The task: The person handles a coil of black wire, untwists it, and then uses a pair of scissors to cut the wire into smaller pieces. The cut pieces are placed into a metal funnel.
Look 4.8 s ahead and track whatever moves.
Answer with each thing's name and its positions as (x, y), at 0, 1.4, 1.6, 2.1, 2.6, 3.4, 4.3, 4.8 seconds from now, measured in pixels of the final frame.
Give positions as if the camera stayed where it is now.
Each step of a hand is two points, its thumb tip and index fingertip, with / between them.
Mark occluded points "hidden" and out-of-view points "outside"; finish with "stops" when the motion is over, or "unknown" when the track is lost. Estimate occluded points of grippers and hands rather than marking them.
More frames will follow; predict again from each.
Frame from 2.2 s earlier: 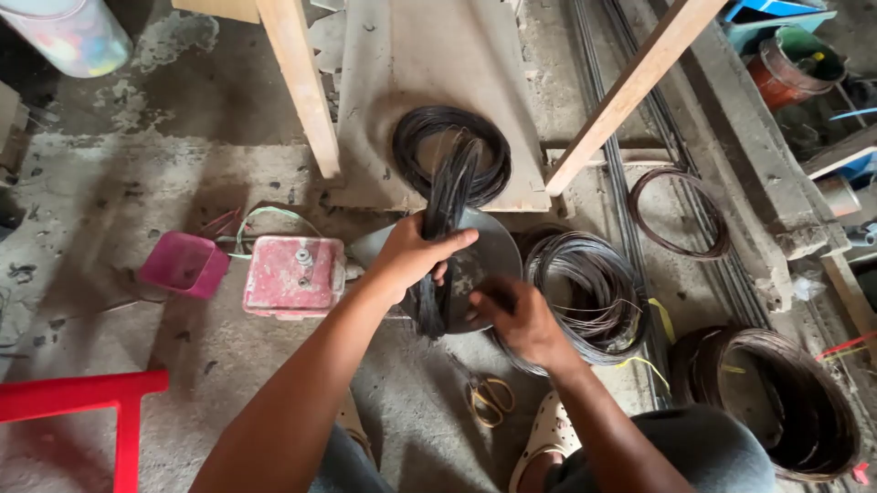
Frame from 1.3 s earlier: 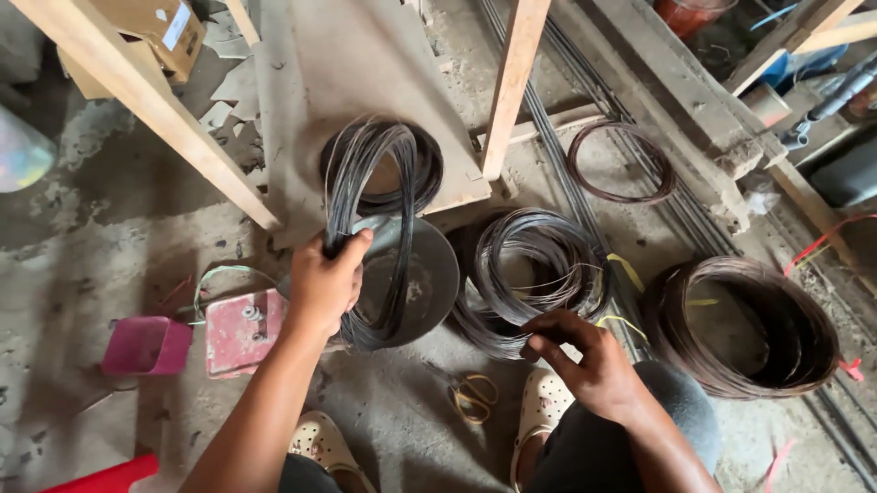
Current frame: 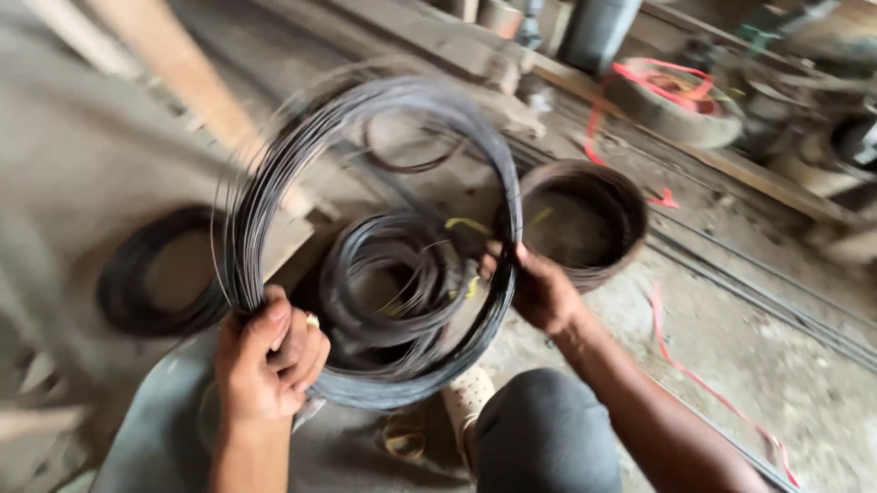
coil of black wire: (373, 240) (592, 216) (578, 216) stops
left hand: (281, 308)/(273, 344) (530, 212)/(507, 218) (565, 260)/(538, 239) (508, 347)/(507, 340) (404, 402)/(404, 397) (327, 489)/(326, 482) (359, 424)/(362, 437) outside
right hand: (519, 248)/(493, 249) (684, 241)/(669, 246) (603, 253)/(625, 234) (551, 288)/(543, 268) (433, 318)/(428, 308) (471, 279)/(480, 254) (413, 338)/(413, 329) (370, 404)/(364, 407)

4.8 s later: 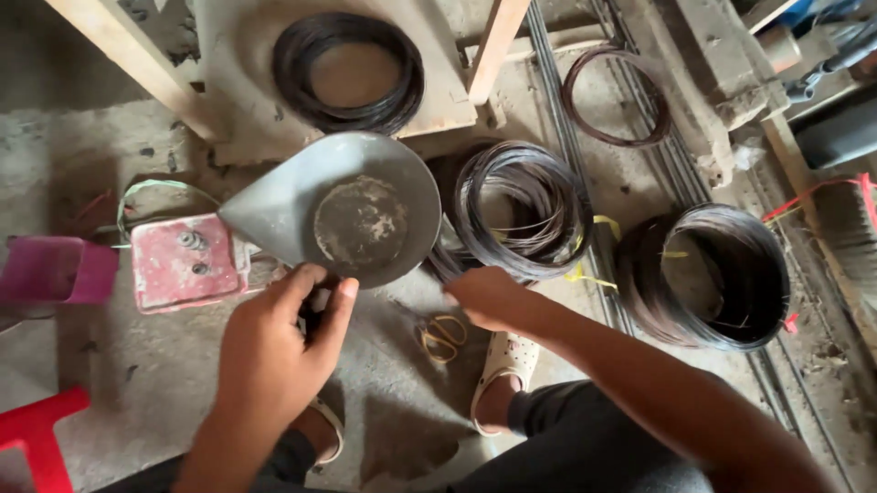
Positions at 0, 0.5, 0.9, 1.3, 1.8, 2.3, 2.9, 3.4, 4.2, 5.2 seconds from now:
left hand: (354, 291)/(333, 289) (356, 340)/(334, 304) (352, 334)/(350, 346) (365, 340)/(369, 346) (369, 375)/(348, 356) (372, 377)/(351, 361) (372, 381)/(351, 362) (369, 396)/(350, 381) (422, 354)/(426, 312) (536, 313)/(533, 274)
right hand: (465, 303)/(456, 302) (440, 303)/(433, 303) (476, 283)/(469, 271) (517, 253)/(528, 236) (487, 264)/(502, 237) (488, 257)/(499, 238) (538, 192)/(563, 191) (511, 278)/(524, 243) (554, 292)/(570, 256) (574, 270)/(561, 285)

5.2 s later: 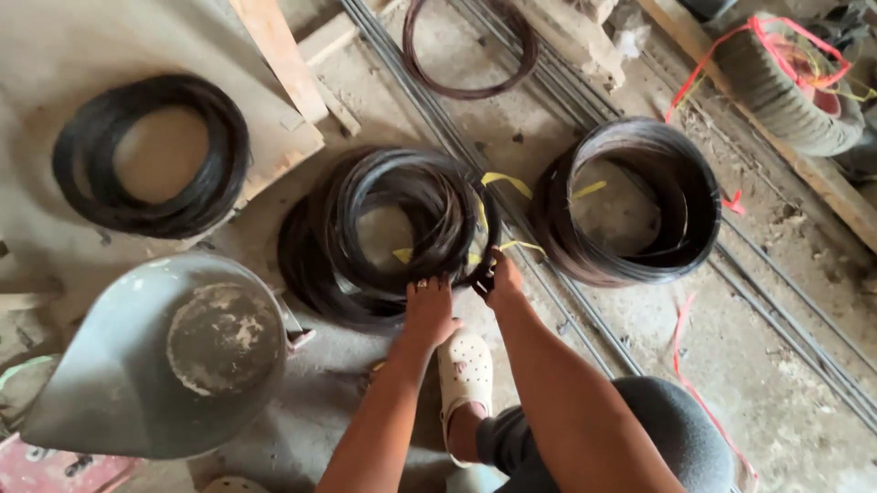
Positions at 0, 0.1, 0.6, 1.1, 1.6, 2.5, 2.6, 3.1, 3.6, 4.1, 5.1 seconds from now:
thick bound coil of black wire: (418, 223) (414, 222) (412, 221) (349, 203) (156, 312) outside outside outside outside stops
left hand: (463, 320)/(445, 278) (465, 317)/(443, 282) (451, 295)/(432, 269) (364, 261)/(363, 272) outside outside outside outside outside outside outside
right hand: (492, 248)/(489, 264) (486, 242)/(484, 262) (469, 215)/(471, 230) (334, 190)/(336, 201) (165, 322)/(176, 273) (223, 314)/(221, 261) (130, 350)/(122, 280) (103, 286)/(139, 295) (52, 328)/(108, 335) (46, 330)/(101, 344) (62, 329)/(111, 338)

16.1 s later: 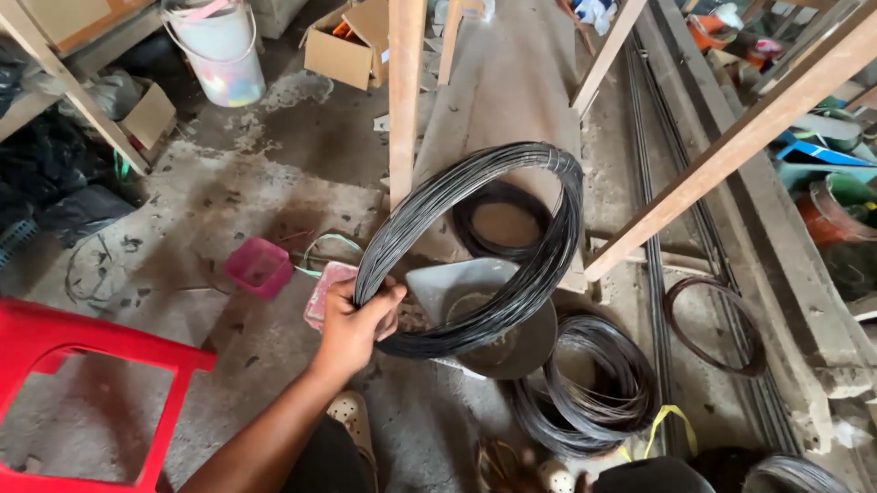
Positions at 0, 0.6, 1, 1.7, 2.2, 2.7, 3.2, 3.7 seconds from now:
thick bound coil of black wire: (469, 251) (456, 247) (467, 247) (514, 240) (515, 207) (511, 222) (511, 231) (542, 247)
left hand: (405, 293)/(399, 299) (398, 289)/(384, 316) (409, 288)/(390, 317) (425, 301)/(405, 333) (394, 256)/(372, 297) (415, 254)/(392, 288) (422, 265)/(395, 298) (442, 283)/(425, 315)

